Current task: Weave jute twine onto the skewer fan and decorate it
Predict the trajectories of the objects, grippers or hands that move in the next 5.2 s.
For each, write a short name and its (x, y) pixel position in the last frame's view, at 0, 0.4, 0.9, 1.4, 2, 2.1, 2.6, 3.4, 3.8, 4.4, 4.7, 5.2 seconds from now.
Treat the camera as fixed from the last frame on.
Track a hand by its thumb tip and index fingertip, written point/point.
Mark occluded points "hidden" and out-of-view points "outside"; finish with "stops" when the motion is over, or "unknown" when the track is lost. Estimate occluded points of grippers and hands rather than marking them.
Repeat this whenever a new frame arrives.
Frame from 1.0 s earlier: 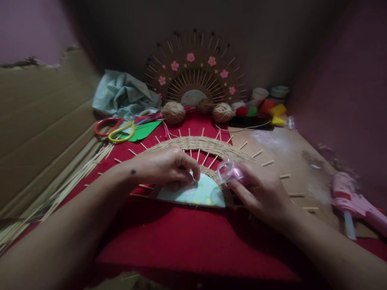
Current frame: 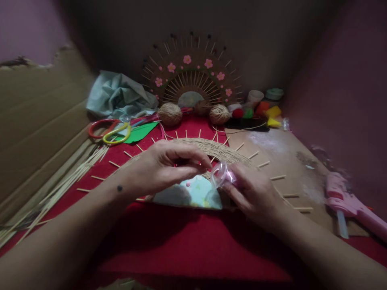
clear plastic bag of pink clay: (223, 175) (222, 180) (221, 187) (225, 174) (225, 174) (225, 174) (226, 174) (227, 174) (227, 172) (227, 173) (226, 173) (225, 177)
small pink clay ball: hidden hidden hidden (205, 153) (195, 149) (193, 148) (191, 146) hidden hidden hidden hidden (200, 188)
left hand: (203, 170)/(209, 172) (218, 181)/(223, 176) (218, 185)/(219, 186) (205, 152)/(204, 157) (199, 143)/(200, 153) (198, 143)/(197, 153) (195, 139)/(197, 154) (204, 168)/(202, 174) (202, 182)/(211, 184) (199, 187)/(203, 195) (198, 185)/(204, 190) (212, 173)/(218, 176)
right hand: (225, 180)/(223, 179) (219, 184)/(218, 181) (219, 188)/(219, 191) (227, 177)/(227, 184) (227, 179)/(227, 185) (227, 179)/(228, 185) (227, 178)/(227, 184) (230, 178)/(229, 183) (231, 177)/(231, 183) (230, 177)/(228, 181) (229, 178)/(227, 181) (224, 181)/(225, 184)

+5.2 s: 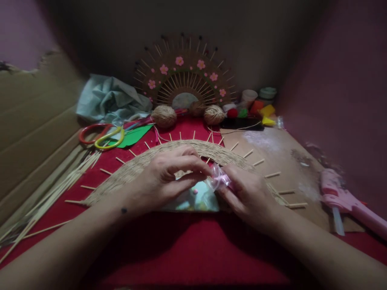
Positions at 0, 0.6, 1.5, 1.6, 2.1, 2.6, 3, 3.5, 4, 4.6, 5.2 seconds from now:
clear plastic bag of pink clay: (220, 179) (217, 187) (221, 179) stops
small pink clay ball: hidden hidden (197, 157) (195, 155) (194, 155) hidden hidden hidden hidden hidden (171, 190)
left hand: (205, 176)/(212, 179) (213, 184)/(212, 186) (198, 163)/(206, 155) (195, 162)/(204, 154) (193, 158)/(203, 150) (190, 147)/(187, 153) (191, 151)/(196, 148) (184, 148)/(188, 146) (178, 166)/(183, 168) (174, 191)/(181, 197) (169, 199)/(171, 193)

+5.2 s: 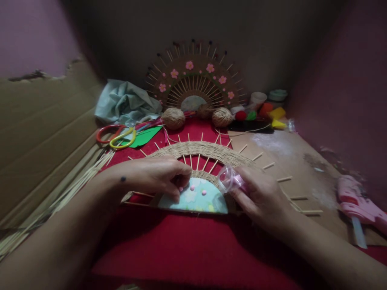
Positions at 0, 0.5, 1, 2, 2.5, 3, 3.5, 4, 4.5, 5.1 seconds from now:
clear plastic bag of pink clay: (230, 180) (230, 180) (230, 180) (228, 189) (227, 183) stops
small pink clay ball: hidden hidden hidden hidden (218, 183) (208, 161) (199, 154) (201, 158) (199, 154) (201, 152)
left hand: (178, 198)/(181, 192) (184, 186)/(182, 188) (189, 177)/(180, 187) (225, 192)/(229, 187) (220, 181)/(212, 186) (207, 159)/(203, 164) (202, 148)/(205, 154) (203, 157)/(212, 153) (202, 153)/(204, 149) (198, 145)/(202, 143)
right hand: (233, 182)/(230, 187) (233, 183)/(232, 189) (233, 183)/(234, 190) (227, 193)/(224, 191) (229, 186)/(229, 190) stops

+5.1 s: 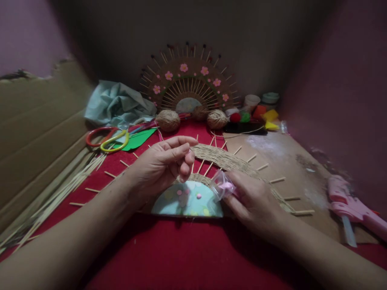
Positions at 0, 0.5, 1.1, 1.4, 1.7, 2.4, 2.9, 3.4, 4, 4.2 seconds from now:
small pink clay ball: (194, 155) (195, 154) (193, 153) (187, 150) (187, 158) (188, 175) hidden hidden hidden hidden
left hand: (192, 148)/(196, 146) (197, 157)/(200, 149) (195, 153)/(195, 149) (192, 147)/(195, 154) (195, 155)/(194, 160) (193, 186)/(196, 178) (193, 189)/(198, 191) (191, 200)/(191, 200) (189, 194)/(193, 202) (188, 191)/(192, 201)

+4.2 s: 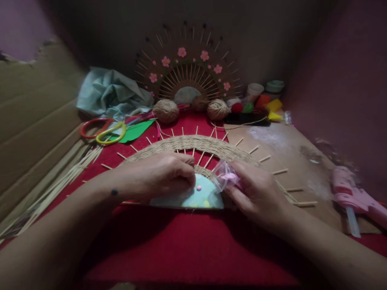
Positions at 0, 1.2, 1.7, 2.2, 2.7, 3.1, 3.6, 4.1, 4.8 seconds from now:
small pink clay ball: hidden hidden hidden (206, 161) (201, 155) (191, 148) hidden hidden hidden
left hand: (188, 182)/(191, 193) (217, 181)/(220, 177) (220, 184)/(218, 190) (208, 164)/(213, 160) (203, 155)/(202, 155) (193, 149)/(191, 147) (191, 142)/(196, 135) (187, 133)/(190, 134) (141, 98)/(145, 106)
right hand: (229, 181)/(233, 188) (224, 183)/(224, 184) (222, 182)/(222, 186) (229, 177)/(228, 182) (231, 178)/(231, 184) (230, 177)/(231, 184) (228, 176)/(228, 183) (229, 177)/(230, 184) (225, 179)/(219, 180)

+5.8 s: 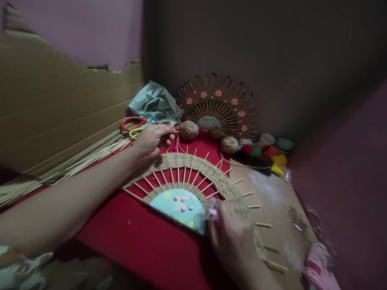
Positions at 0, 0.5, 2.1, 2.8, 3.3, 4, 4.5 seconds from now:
clear plastic bag of pink clay: (212, 212) (219, 203) (222, 202) (225, 204) (234, 204) (261, 174) (259, 177)
left hand: (176, 130)/(176, 132) (175, 129)/(176, 131) (181, 133)/(182, 136) (184, 138)/(183, 140) (185, 141)/(185, 141) (184, 141)/(186, 137) (184, 139)/(185, 140)
right hand: (217, 214)/(211, 214) (223, 206)/(219, 203) (223, 205)/(222, 203) (216, 205)/(219, 197) (241, 194)/(228, 195) (259, 166)/(261, 171) (258, 171)/(257, 173)

